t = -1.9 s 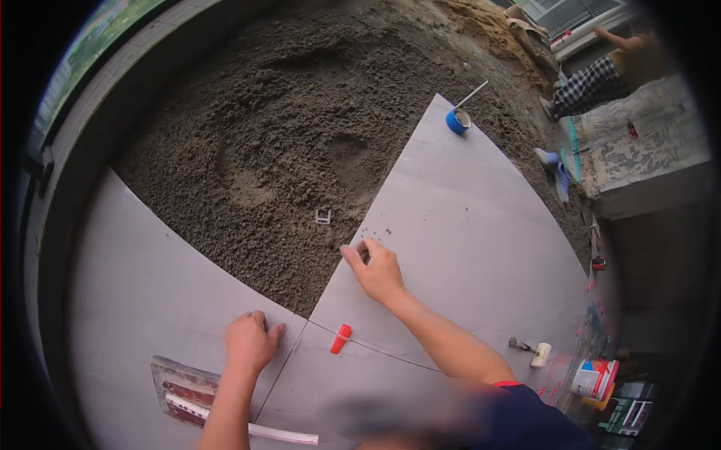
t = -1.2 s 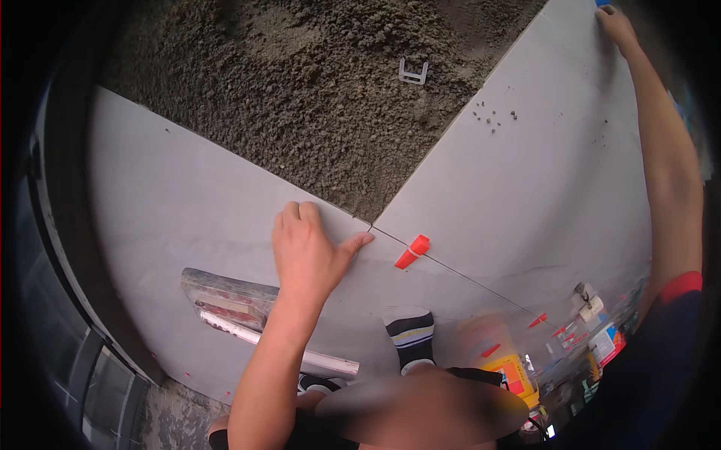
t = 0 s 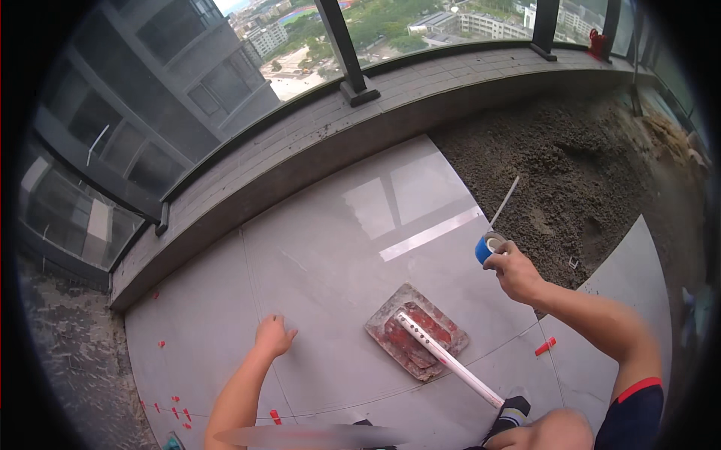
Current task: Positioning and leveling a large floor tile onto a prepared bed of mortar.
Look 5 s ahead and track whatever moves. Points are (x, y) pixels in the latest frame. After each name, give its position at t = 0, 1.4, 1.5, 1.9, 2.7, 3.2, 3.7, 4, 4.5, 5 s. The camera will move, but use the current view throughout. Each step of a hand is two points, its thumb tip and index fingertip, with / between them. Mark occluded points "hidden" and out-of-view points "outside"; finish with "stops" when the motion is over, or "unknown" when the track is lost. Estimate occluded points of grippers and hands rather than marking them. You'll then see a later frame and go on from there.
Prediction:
blue tape roll with upright metal ruler: (490, 247) (405, 149) stops
red tile beating paddle with white handle: (417, 333) (419, 332) (416, 330) (411, 317) (332, 328) (294, 313) (351, 351) (304, 319) (370, 346) (377, 321)
left hand: (297, 334)/(286, 322) (302, 328)/(284, 310) (301, 335)/(283, 317) (308, 363)/(286, 349) unknown
right hand: (502, 270)/(490, 268) (452, 363)/(459, 384) (448, 359)/(457, 376) (438, 350)/(450, 363) (349, 347)/(374, 347) (313, 335)/(342, 348) (361, 367)/(390, 367) (336, 391)/(367, 384) (381, 364)/(412, 360) (398, 336)/(420, 346)

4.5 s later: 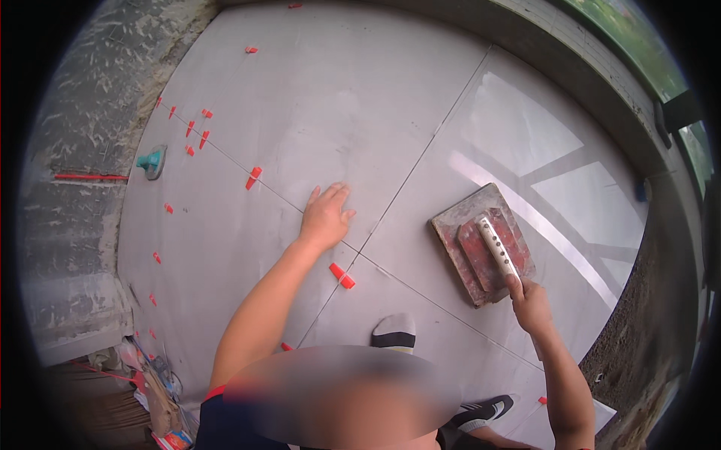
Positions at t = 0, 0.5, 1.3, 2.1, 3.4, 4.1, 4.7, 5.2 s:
red tile beating paddle with white handle: (483, 244) (505, 236) (488, 231) (522, 241) (540, 279) (526, 276) (513, 315) (512, 312)
left hand: (355, 219)/(350, 188) (436, 313)/(439, 263) (410, 365)/(440, 337) (446, 325)/(455, 285) (439, 347)/(455, 312) (420, 365)/(446, 328) (416, 373)/(437, 337) (420, 375)/(440, 341)
right hand: (509, 276)/(514, 297) (534, 272)/(525, 295) (498, 351)/(503, 361) (554, 278)/(537, 296) (568, 321)/(551, 345) (551, 332)/(534, 341) (527, 351)/(518, 363) (527, 349)/(525, 359)

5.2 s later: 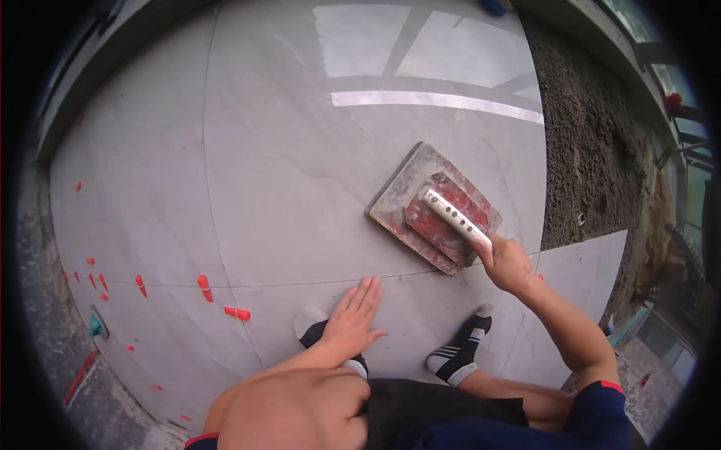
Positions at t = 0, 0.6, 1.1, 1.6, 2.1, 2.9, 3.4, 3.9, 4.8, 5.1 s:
red tile beating paddle with white handle: (435, 208) (427, 196) (428, 195) (397, 153) (338, 173) (375, 143) (382, 138) stops
white-headed rubber mallet: hidden hidden hidden hidden hidden hidden (509, 406) (509, 406) (504, 400) (543, 373)
left hand: (386, 335)/(378, 290) (391, 329)/(386, 285) (255, 171)/(214, 168) (267, 209)/(225, 208) (246, 196)/(214, 187) (250, 34)/(218, 27) (224, 54)/(205, 47) (272, 73)/(261, 60) (464, 278)/(482, 236) (460, 101)/(444, 62)
right hand: (475, 243)/(487, 250) (470, 229)/(481, 237) (468, 225)/(480, 236) (459, 207)/(463, 232) (370, 206)/(386, 223) (377, 220)/(386, 242) (579, 376)/(573, 382) (501, 427)/(494, 426) (502, 397)/(499, 395) unknown

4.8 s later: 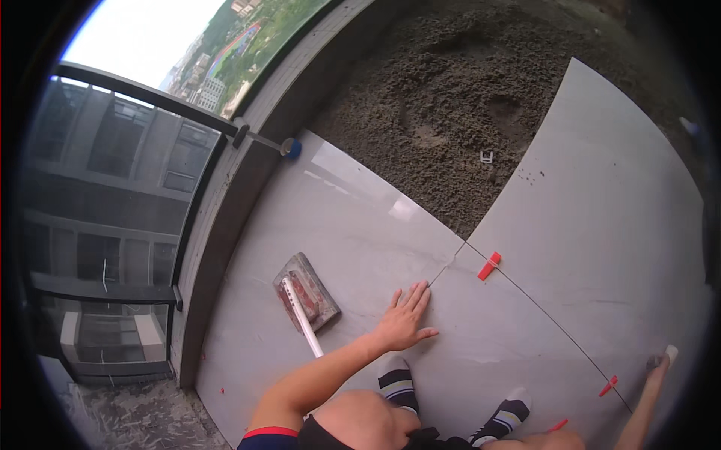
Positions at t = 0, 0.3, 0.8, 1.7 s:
white-headed rubber mallet: (665, 357) (658, 308) (528, 106) (342, 84)
left hand: (431, 322)/(417, 283) (335, 226)/(312, 216) (253, 167)/(227, 155) (260, 168)/(236, 151)

